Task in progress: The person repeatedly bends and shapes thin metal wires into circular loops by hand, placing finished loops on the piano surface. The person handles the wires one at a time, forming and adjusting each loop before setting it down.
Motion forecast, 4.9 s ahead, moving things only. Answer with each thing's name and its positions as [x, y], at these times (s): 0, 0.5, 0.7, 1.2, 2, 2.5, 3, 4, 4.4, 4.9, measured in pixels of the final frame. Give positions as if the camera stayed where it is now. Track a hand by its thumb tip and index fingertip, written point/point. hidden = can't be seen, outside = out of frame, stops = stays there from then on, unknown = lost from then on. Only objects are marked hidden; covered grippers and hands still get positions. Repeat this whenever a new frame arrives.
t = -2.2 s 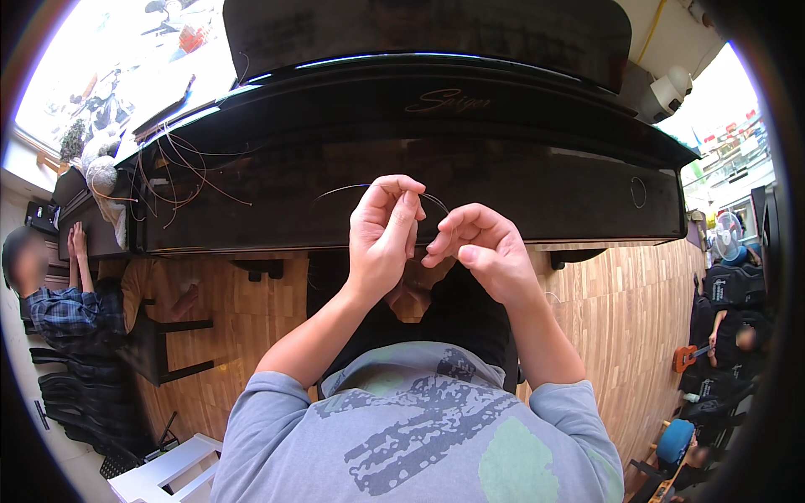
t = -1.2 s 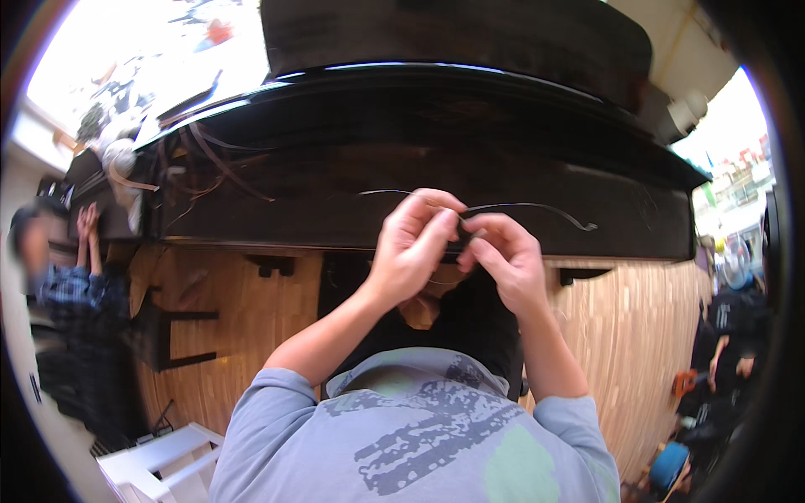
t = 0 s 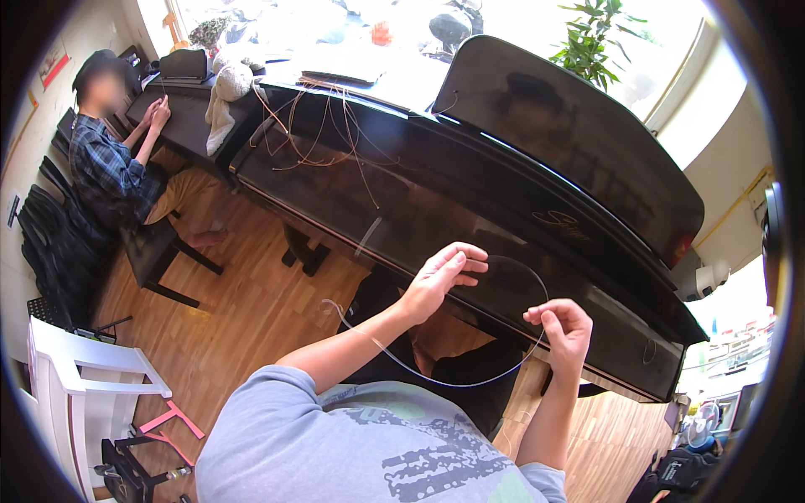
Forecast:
thin silver wire: [543, 292] [528, 243] [494, 231] [389, 140] [372, 119] [383, 117] hidden hidden hidden hidden
coiled thin metal wire loop: [649, 352] [649, 352] [649, 352] hidden hidden hidden hidden [570, 275] [544, 241] [524, 245]
left hand: [461, 256]/[482, 256] [443, 253]/[479, 260] [428, 255]/[457, 278] [348, 181]/[364, 190] [344, 116]/[359, 119] [337, 130]/[333, 119] [447, 236]/[451, 231] [529, 287]/[548, 255] [517, 255]/[527, 239] [510, 222]/[511, 228]
right hand: [548, 309]/[540, 309] [555, 250]/[546, 244] [531, 236]/[525, 230] [439, 104]/[456, 98] [391, 54]/[394, 54] [367, 68]/[359, 60] [472, 279]/[473, 272] [556, 284]/[558, 278] [541, 245]/[537, 239] [514, 248]/[516, 239]

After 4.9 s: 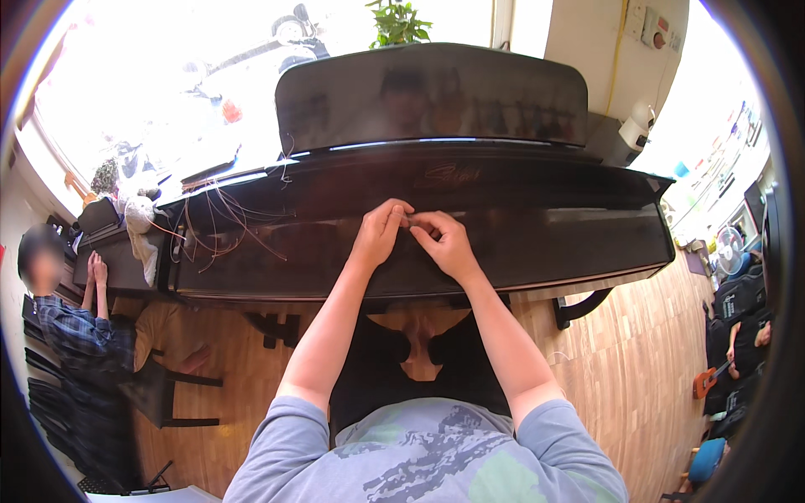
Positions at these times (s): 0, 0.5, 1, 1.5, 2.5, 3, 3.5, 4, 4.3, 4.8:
coiled thin metal wire loop: [409, 221] [425, 212] [426, 180] [423, 173] stops
left hand: [401, 208]/[409, 212] [411, 217]/[416, 207] [418, 160]/[430, 137] [408, 161]/[409, 148] [412, 160]/[417, 153] [413, 158]/[418, 151] [414, 157]/[412, 144] [420, 161]/[412, 153] [416, 160]/[409, 153] [415, 160]/[413, 160]
right hand: [419, 227]/[417, 218] [434, 222]/[429, 227] [430, 160]/[432, 156] [431, 159]/[430, 145] [437, 161]/[429, 158] [432, 164]/[436, 151] [431, 160]/[433, 160] [433, 159]/[429, 157] [431, 167]/[427, 162] [422, 170]/[424, 164]

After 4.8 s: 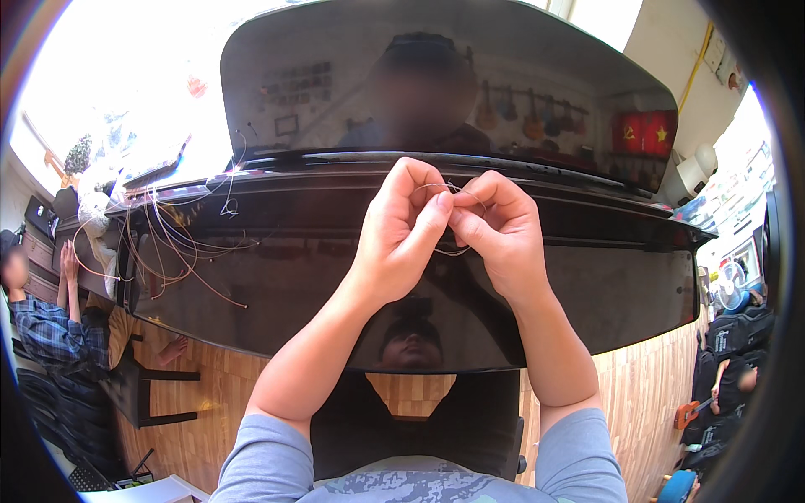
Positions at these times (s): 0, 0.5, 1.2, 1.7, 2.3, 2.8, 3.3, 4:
right hand: [456, 215]/[461, 207] [469, 208]/[467, 200] [471, 216]/[467, 209] [474, 219]/[469, 214] [479, 210]/[473, 205] [467, 206]/[479, 184] [470, 201]/[478, 196] [472, 195]/[479, 191]

